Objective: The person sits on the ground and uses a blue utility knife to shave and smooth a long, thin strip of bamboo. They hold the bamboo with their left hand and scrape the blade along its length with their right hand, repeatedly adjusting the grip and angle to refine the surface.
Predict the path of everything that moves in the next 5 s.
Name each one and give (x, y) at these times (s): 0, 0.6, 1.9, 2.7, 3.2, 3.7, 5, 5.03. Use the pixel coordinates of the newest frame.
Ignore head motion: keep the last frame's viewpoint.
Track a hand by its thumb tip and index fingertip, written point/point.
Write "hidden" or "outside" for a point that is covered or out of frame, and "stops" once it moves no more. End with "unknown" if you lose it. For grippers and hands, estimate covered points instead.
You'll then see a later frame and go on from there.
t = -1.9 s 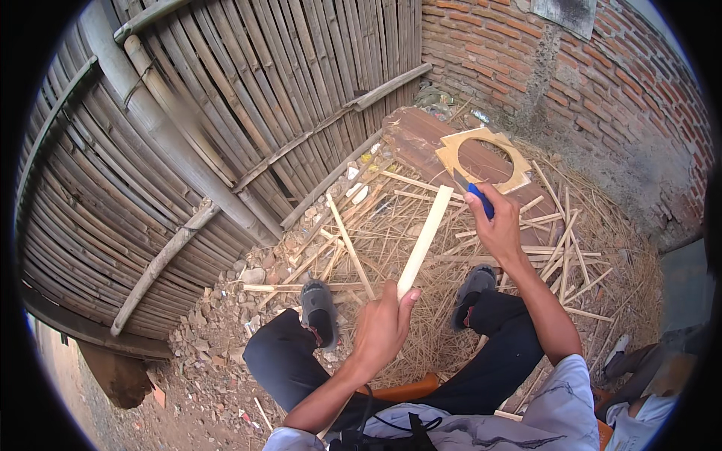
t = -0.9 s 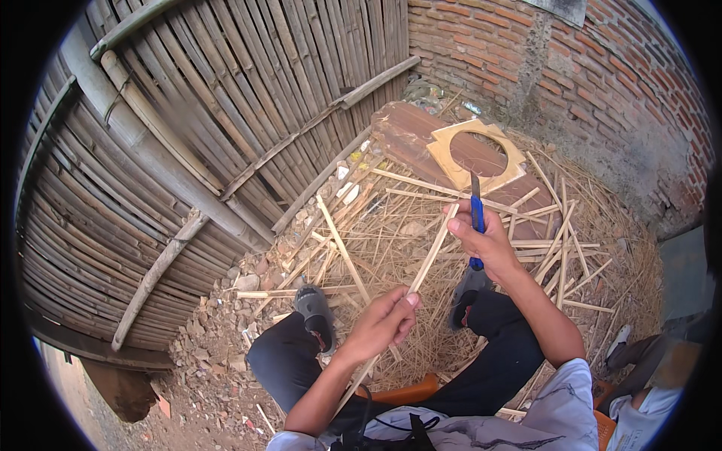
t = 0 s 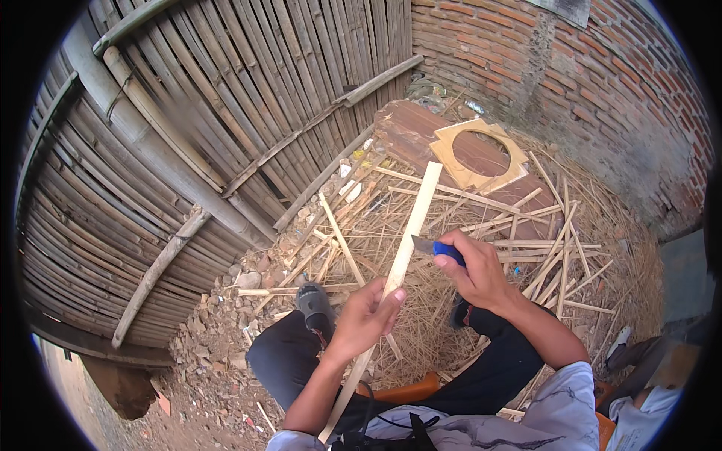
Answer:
blue utility knife: (444, 250) (417, 277) (428, 266) (445, 232) (440, 255) (419, 272) (415, 269) (416, 266)
left hand: (402, 292)/(405, 292) (402, 284)/(406, 284) (405, 286)/(408, 292) (401, 288)/(396, 301) (402, 289)/(403, 293) (401, 287)/(397, 290) (399, 288)/(398, 306) (399, 288)/(396, 307)
right hand: (434, 260)/(442, 243) (411, 290)/(419, 273) (422, 273)/(428, 259) (438, 237)/(445, 228) (433, 260)/(440, 249) (413, 281)/(421, 267) (408, 284)/(412, 269) (410, 279)/(413, 265)

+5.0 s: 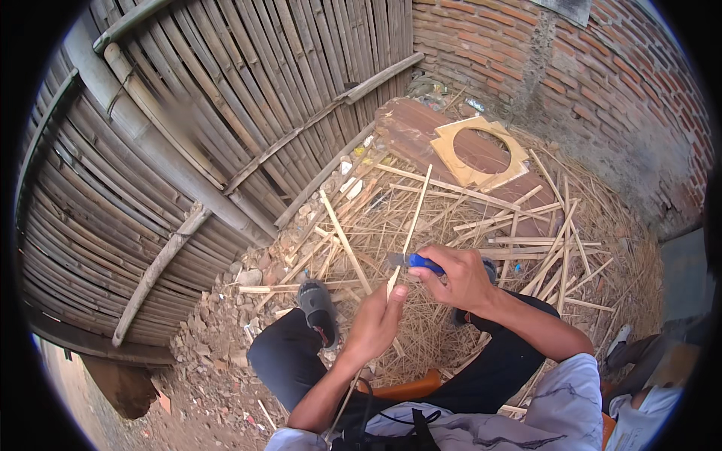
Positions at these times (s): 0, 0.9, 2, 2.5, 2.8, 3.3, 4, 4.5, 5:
long thin bamboo strip: (393, 283) (418, 290) (414, 291) (406, 291) (408, 294) (397, 294) (395, 282) (395, 279) (400, 278)
blue utility knife: (420, 263) (488, 209) (484, 212) (475, 216) (474, 217) (469, 214) (417, 273) (421, 263) (440, 244)
left hand: (402, 284)/(399, 304) (404, 286)/(410, 326) (402, 279)/(419, 320) (396, 274)/(412, 319) (399, 276)/(410, 322) (404, 302)/(396, 321) (399, 285)/(395, 296) (399, 283)/(393, 296) (397, 282)/(391, 312)
right hand: (413, 276)/(417, 261) (467, 210)/(463, 187) (459, 223)/(459, 184) (447, 228)/(452, 185) (448, 229)/(446, 190) (451, 214)/(454, 198) (411, 283)/(420, 271) (423, 258)/(430, 246) (433, 251)/(439, 239)

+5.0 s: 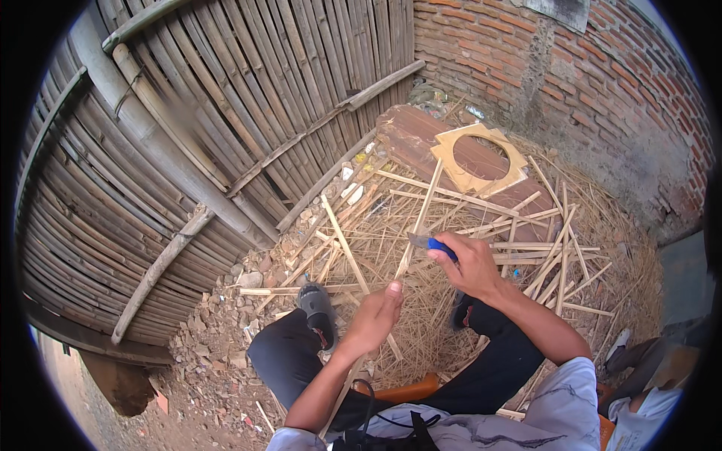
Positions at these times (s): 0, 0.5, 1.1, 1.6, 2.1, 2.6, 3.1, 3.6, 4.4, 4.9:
long thin bamboo strip: (398, 278) (394, 283) (397, 294) (341, 299) (379, 296) (382, 296) (378, 322) (379, 292) (379, 294) (360, 308)
blue utility knife: (437, 246) (416, 265) (486, 191) (462, 242) (416, 272) (407, 281) (471, 205) (417, 265) (416, 267) (465, 204)
left hand: (395, 282)/(389, 313) (397, 284)/(394, 302) (396, 301)/(393, 316) (343, 305)/(345, 320) (375, 305)/(377, 326) (388, 303)/(380, 310) (380, 323)/(371, 331) (377, 303)/(372, 309) (380, 302)/(372, 311) (354, 314)/(357, 332)
right hand: (430, 253)/(436, 242) (409, 275)/(415, 262) (478, 190)/(479, 191) (456, 241)/(456, 219) (412, 281)/(417, 267) (402, 291)/(408, 276) (461, 203)/(465, 202) (411, 272)/(418, 259) (410, 276)/(417, 261) (457, 205)/(466, 204)

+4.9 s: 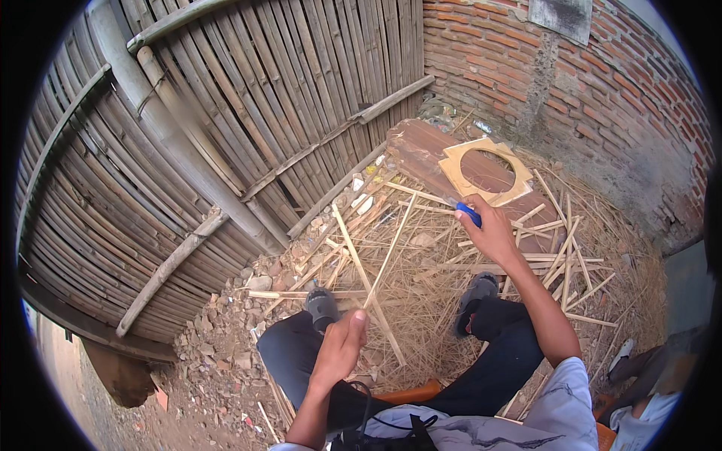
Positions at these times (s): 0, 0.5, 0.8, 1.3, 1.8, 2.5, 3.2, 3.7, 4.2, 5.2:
long thin bamboo strip: (365, 307) (375, 297) (372, 295) (382, 287) (384, 289) (376, 298) (386, 290) (376, 325) (354, 303) (386, 291)
blue utility knife: (467, 212) (454, 261) (461, 262) (416, 270) (409, 278) (447, 238) (407, 276) (491, 191) (460, 225) (411, 280)
left hand: (360, 311)/(362, 330) (366, 295)/(379, 322) (362, 296)/(375, 322) (374, 293)/(381, 313) (386, 296)/(381, 304) (373, 305)/(373, 320) (385, 298)/(388, 315) (368, 328)/(371, 348) (351, 308)/(361, 329) (388, 300)/(381, 310)
right hand: (459, 213)/(468, 212) (446, 264)/(448, 245) (452, 269)/(455, 253) (412, 277)/(419, 265) (403, 287)/(412, 273) (438, 243)/(444, 237) (404, 285)/(413, 276) (477, 192)/(482, 192) (453, 231)/(458, 222) (405, 290)/(411, 275)

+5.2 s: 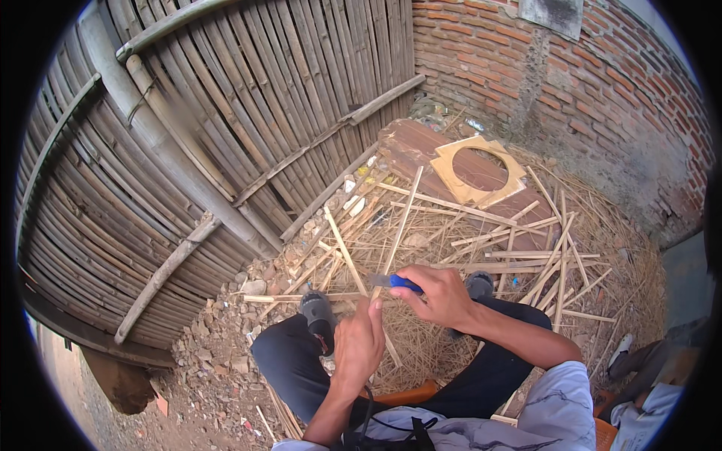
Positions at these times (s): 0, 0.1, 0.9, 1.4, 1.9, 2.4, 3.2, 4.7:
long thin bamboo strip: (376, 294) (375, 295) (369, 301) (373, 297) (375, 297) (379, 298) (361, 320) (369, 303)
blue utility knife: (400, 283) (400, 282) (447, 232) (402, 283) (426, 248) (406, 281) (469, 211) (408, 276)
left hand: (378, 303)/(371, 314) (377, 304)/(370, 315) (371, 309)/(364, 319) (381, 301)/(372, 304) (379, 308)/(373, 317) (376, 307)/(374, 324) (356, 325)/(360, 347) (372, 314)/(362, 322)
right hand: (394, 293)/(400, 278) (395, 290)/(400, 274) (438, 234)/(442, 229) (396, 293)/(401, 278) (421, 248)/(429, 236) (399, 288)/(406, 272) (456, 211)/(460, 208) (402, 281)/(409, 268)

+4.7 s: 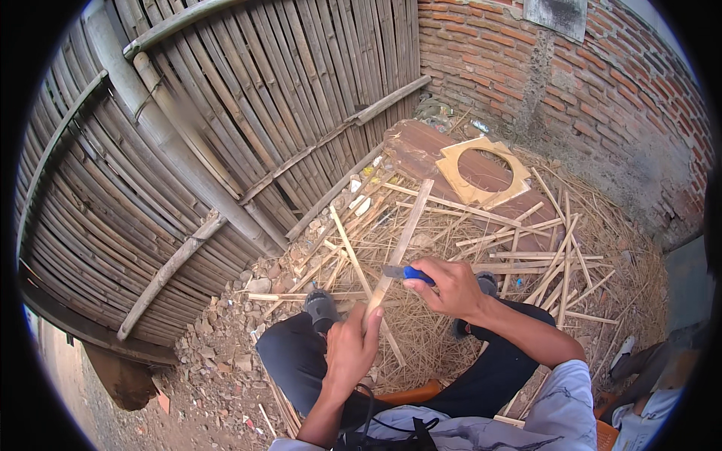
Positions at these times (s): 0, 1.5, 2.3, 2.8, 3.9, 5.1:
long thin bamboo strip: (376, 301) (386, 294) (380, 294) (373, 310) (374, 316) (389, 321)
blue utility knife: (414, 274) (409, 275) (399, 285) (476, 203) (477, 202) (470, 225)
left hand: (378, 311)/(368, 319) (380, 302)/(383, 315) (380, 302)/(375, 314) (372, 318)/(368, 330) (364, 321)/(371, 349) (379, 322)/(380, 317)
right hand: (409, 279)/(415, 266) (407, 281)/(412, 266) (395, 295)/(402, 280) (460, 203)/(466, 199) (467, 199)/(470, 196) (443, 226)/(442, 215)

